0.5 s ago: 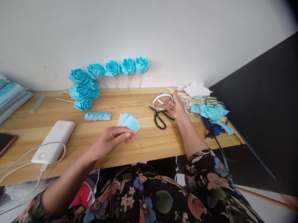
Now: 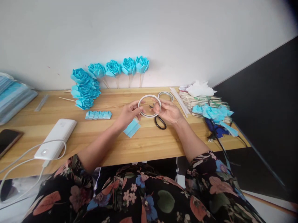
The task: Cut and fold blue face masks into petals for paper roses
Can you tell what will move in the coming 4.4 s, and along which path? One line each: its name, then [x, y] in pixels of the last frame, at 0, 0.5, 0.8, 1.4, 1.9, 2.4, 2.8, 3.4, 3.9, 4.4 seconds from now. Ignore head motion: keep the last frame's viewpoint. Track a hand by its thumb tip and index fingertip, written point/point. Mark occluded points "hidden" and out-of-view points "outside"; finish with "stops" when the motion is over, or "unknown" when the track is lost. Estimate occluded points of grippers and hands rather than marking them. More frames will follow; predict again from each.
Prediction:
white tape roll: [149, 106] [147, 106] [148, 113] [149, 110] [149, 109] [151, 110] [152, 113] [149, 110] [151, 115] [143, 101]
left hand: [146, 108]/[145, 103] [141, 105]/[141, 107] [141, 106]/[141, 115] [140, 112]/[140, 117] [142, 112]/[145, 114] [142, 114]/[144, 114] [143, 118]/[144, 119] [140, 114]/[142, 115] [143, 120]/[141, 122] [135, 109]/[139, 108]
right hand: [161, 104]/[154, 102] [158, 108]/[152, 105] [157, 109]/[156, 113] [160, 108]/[156, 110] [159, 104]/[156, 107] [162, 107]/[159, 112] [161, 108]/[157, 113] [160, 106]/[158, 111] [160, 108]/[156, 112] [166, 95]/[159, 98]

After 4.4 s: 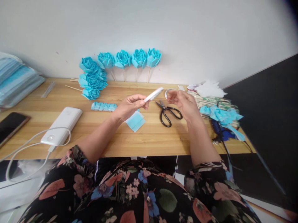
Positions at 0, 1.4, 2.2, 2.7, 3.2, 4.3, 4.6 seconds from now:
white tape roll: [153, 95] [150, 92] [155, 98] [158, 99] [159, 99] [153, 96] [152, 95]
black-handled scissors: [167, 111] [166, 120] [163, 121] [162, 118] [164, 117] [165, 125] [165, 125]
left hand: [145, 102]/[148, 102] [143, 101]/[148, 98] [147, 104]/[150, 105] [148, 107]/[150, 107] [148, 110]/[153, 107] [144, 101]/[146, 108] [144, 101]/[144, 110]
right hand: [178, 91]/[169, 94] [167, 121]/[151, 116] [166, 122]/[148, 118] [163, 116]/[146, 119] [162, 113]/[146, 114] [164, 122]/[150, 124] [164, 123]/[148, 125]

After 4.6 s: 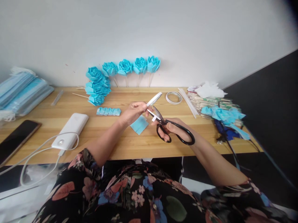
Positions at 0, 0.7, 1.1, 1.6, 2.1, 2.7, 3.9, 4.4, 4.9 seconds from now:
black-handled scissors: [168, 126] [166, 124] [164, 123] [164, 122] [164, 124] [167, 126] [166, 121] [161, 130] [169, 126]
left hand: [147, 105]/[147, 113] [146, 108]/[150, 114] [148, 111]/[151, 116] [148, 110]/[151, 114] [150, 107]/[151, 109] [146, 100]/[150, 108] [150, 107]/[151, 108] [151, 106]/[150, 108] [149, 104]/[148, 110]
right hand: [167, 124]/[152, 127] [164, 122]/[150, 126] [161, 120]/[149, 125] [159, 118]/[149, 124] [163, 126]/[146, 126] [164, 126]/[152, 127] [161, 117]/[151, 121] [154, 136]/[147, 131] [169, 123]/[155, 125]

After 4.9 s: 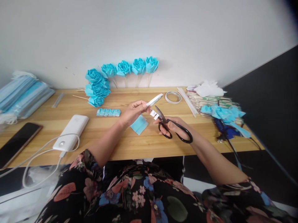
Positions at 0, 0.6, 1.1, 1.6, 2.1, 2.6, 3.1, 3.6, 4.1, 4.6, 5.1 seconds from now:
white tape roll: [155, 100] [156, 101] [157, 100] [157, 101] [163, 101] [173, 94] [176, 97] [171, 94] stops
black-handled scissors: [169, 125] [167, 123] [166, 122] [166, 122] [185, 141] [204, 149] [193, 145] [190, 143] [174, 132] [176, 130] [176, 130]
blue and white mask square: [140, 125] [140, 125] [140, 125] [140, 125] [140, 125] [140, 125] [140, 125] [140, 125] [140, 125] [139, 124] [138, 113]
left hand: [148, 104]/[148, 110] [148, 107]/[149, 109] [148, 107]/[149, 110] [150, 108]/[150, 109] [163, 106]/[163, 107] [175, 99]/[174, 101] [177, 101]/[174, 104] [172, 101]/[170, 102] [146, 94]/[148, 93] [134, 116]/[140, 114] [127, 106]/[134, 106]
right hand: [168, 123]/[154, 125] [165, 120]/[152, 123] [163, 118]/[150, 123] [159, 120]/[150, 124] [187, 143]/[174, 130] [205, 149]/[189, 141] [194, 143]/[188, 148] [190, 140]/[185, 145] [173, 118]/[171, 119] [141, 120]/[142, 117] [141, 109]/[141, 103]

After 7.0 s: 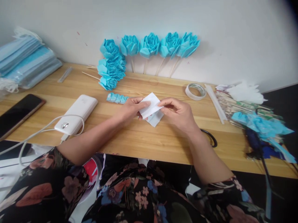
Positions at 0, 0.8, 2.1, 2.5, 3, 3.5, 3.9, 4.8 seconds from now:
blue and white mask square: [150, 105] [149, 108] [154, 104] [154, 100] [154, 99] [155, 100] stops
left hand: [154, 102]/[150, 108] [153, 111]/[147, 115] [152, 109]/[146, 111] [152, 101]/[147, 106] [152, 102]/[149, 109] [153, 103]/[150, 111] [150, 99]/[149, 107] [154, 104]/[149, 112]
right hand: [159, 109]/[158, 107] [156, 109]/[158, 110] [159, 106]/[157, 99] [155, 109]/[154, 102] [157, 107]/[156, 103] [161, 103]/[155, 99] [155, 109]/[155, 100] [160, 104]/[159, 96]

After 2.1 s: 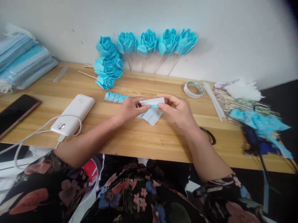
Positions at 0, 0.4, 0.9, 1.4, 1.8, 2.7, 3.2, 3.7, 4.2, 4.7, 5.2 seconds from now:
blue and white mask square: [152, 102] [152, 99] [152, 98] [153, 99] [154, 99] [153, 100] [150, 97] [151, 96] [153, 97] [148, 94] [147, 95]
left hand: [150, 108]/[145, 110] [150, 99]/[146, 105] [151, 101]/[148, 108] [151, 102]/[149, 109] [149, 97]/[148, 106] [152, 103]/[148, 111] [148, 98]/[146, 106] [150, 98]/[147, 106] [149, 97]/[147, 105] stops
right hand: [158, 105]/[156, 98] [154, 107]/[153, 101] [155, 106]/[154, 101] [159, 102]/[154, 98] [154, 107]/[154, 98] [159, 102]/[157, 95] [161, 107]/[156, 92] [161, 102]/[162, 84] [154, 106]/[156, 88] [152, 101]/[153, 83] [156, 104]/[147, 101]

